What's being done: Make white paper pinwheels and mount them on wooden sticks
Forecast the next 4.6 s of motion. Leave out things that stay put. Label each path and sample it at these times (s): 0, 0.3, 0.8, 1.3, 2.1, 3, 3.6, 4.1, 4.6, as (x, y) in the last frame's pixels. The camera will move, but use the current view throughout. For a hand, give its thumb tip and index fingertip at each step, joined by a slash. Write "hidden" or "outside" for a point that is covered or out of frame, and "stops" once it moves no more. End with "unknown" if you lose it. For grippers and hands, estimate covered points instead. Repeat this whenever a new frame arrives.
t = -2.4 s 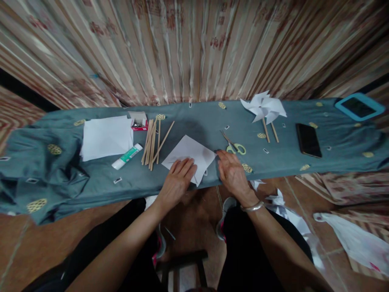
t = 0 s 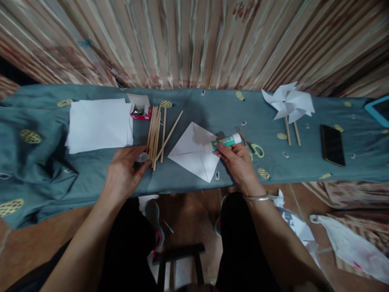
green and white glue stick: (226, 143) (217, 141) (217, 138) (211, 148) (209, 152) (210, 147) (208, 147) (211, 145) (213, 144)
left hand: (150, 160)/(149, 148) (155, 159)/(147, 137) (204, 180)/(207, 162) stops
right hand: (218, 144)/(217, 143) (208, 144)/(210, 143) (215, 137)/(211, 141) (204, 153)/(206, 144) (203, 157)/(201, 147) (203, 152)/(204, 144) (200, 152)/(201, 145) (203, 151)/(204, 145) (204, 147)/(206, 144)

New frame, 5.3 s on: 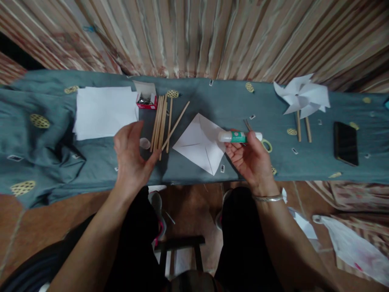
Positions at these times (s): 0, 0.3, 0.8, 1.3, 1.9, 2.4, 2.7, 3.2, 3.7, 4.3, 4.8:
green and white glue stick: (239, 137) (235, 145) (217, 153) (211, 158) (208, 160) (202, 165) (186, 157) (138, 146) stops
translucent white glue cap: (145, 144) (144, 144) (176, 153) (185, 159) (186, 161) (185, 170) (169, 164) (127, 156) stops
left hand: (162, 148)/(147, 122) (151, 149)/(145, 138) (183, 158)/(178, 145) (189, 165)/(189, 154) (189, 166)/(190, 155) (193, 173)/(194, 161) (174, 166)/(175, 157) (137, 155)/(131, 147) (199, 171)/(207, 163) (202, 169)/(206, 159) (201, 163)/(204, 158)
right hand: (248, 132)/(233, 134) (241, 142)/(234, 142) (223, 156)/(221, 149) (215, 162)/(215, 153) (210, 164)/(212, 155) (203, 166)/(203, 163) (213, 160)/(210, 162) (220, 165)/(216, 155) (222, 170)/(211, 156) (220, 171)/(213, 156) (216, 166)/(214, 154)

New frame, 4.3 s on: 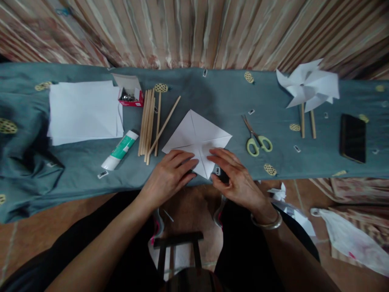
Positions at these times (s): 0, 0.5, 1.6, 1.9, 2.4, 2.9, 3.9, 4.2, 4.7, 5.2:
white paper square pinwheel: (198, 142) (197, 140) (197, 138) (196, 138) (196, 138) (196, 138) (195, 139) (197, 141) (196, 146) (195, 156)
left hand: (195, 174)/(198, 163) (193, 167)/(196, 161) (193, 161)/(195, 157) (192, 160)/(194, 157) (191, 159)/(195, 156) (191, 158)/(194, 156) (194, 162)/(197, 156) (194, 161)/(198, 156) (188, 162)/(195, 157) (179, 165)/(190, 159)
right hand: (215, 175)/(206, 159) (209, 171)/(208, 157) (203, 155)/(201, 156) (203, 156)/(199, 155) (204, 159)/(192, 148) (204, 158)/(193, 146) (204, 155)/(191, 145) (217, 148)/(206, 137) (225, 146)/(220, 135) (225, 162)/(218, 156)

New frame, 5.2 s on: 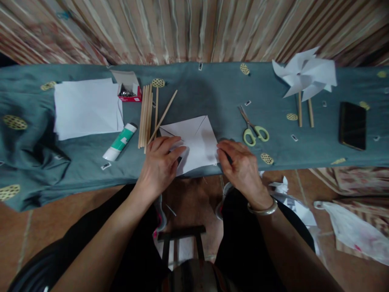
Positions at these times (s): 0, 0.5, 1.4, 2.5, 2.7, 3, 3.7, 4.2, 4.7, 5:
left hand: (176, 155)/(187, 150) (193, 170)/(197, 165) (194, 167)/(196, 161) (194, 166)/(196, 161) (192, 163)/(193, 159) (192, 163)/(194, 160) (188, 166)/(192, 155) (189, 167)/(193, 158) stops
right hand: (220, 151)/(215, 147) (217, 157)/(208, 151) (213, 163)/(204, 158) (218, 161)/(205, 156) (220, 160)/(207, 155) (208, 156)/(204, 153) (199, 150)/(198, 151) (198, 149)/(198, 150) (198, 149)/(195, 148) (197, 150)/(189, 144)

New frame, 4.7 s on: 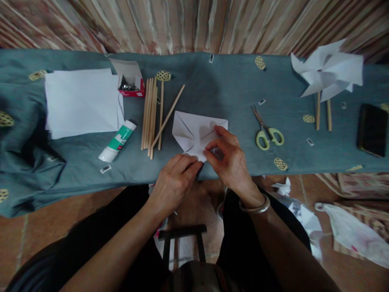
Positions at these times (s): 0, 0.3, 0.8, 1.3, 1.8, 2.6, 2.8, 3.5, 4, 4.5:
white paper square pinwheel: (198, 139) (197, 139) (197, 139) (198, 139) (200, 140) (213, 150) (220, 148) (220, 147) (217, 144) (214, 143)
left hand: (197, 172)/(203, 164) (198, 172)/(204, 163) (198, 172)/(204, 164) (199, 170)/(203, 165) (199, 169)/(203, 162) (210, 178)/(211, 167) (217, 179)/(221, 174) (217, 174)/(220, 170) (216, 174)/(217, 169) (214, 174)/(219, 167)
right hand: (207, 152)/(204, 151) (207, 153)/(197, 147) (204, 159)/(191, 144) (206, 158)/(192, 145) (221, 128)/(213, 113) (243, 155)/(242, 148) (250, 156)/(250, 150) (248, 167)/(231, 161) (230, 161)/(229, 161) (223, 155)/(220, 155)

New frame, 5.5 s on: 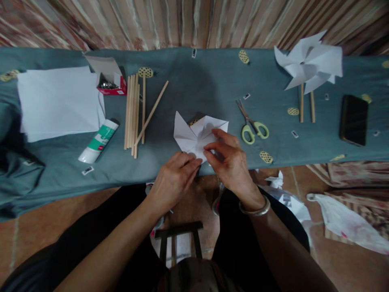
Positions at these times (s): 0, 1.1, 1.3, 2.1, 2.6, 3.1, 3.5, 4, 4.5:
white paper square pinwheel: (198, 140) (198, 139) (198, 140) (198, 139) (197, 140) (188, 148) (188, 146) (191, 149) (193, 149)
left hand: (198, 169)/(203, 161) (199, 168)/(203, 161) (195, 166)/(199, 159) (196, 170)/(201, 161) (189, 167)/(198, 160) (187, 169)/(191, 157) (194, 174)/(198, 169) (185, 179)/(190, 175) (186, 179)/(190, 175)
right hand: (207, 151)/(203, 151) (208, 155)/(197, 146) (210, 157)/(197, 145) (218, 155)/(202, 139) (223, 129)/(218, 115) (219, 151)/(216, 144) (231, 149)/(221, 141) (208, 169)/(200, 167) (203, 173)/(197, 171)

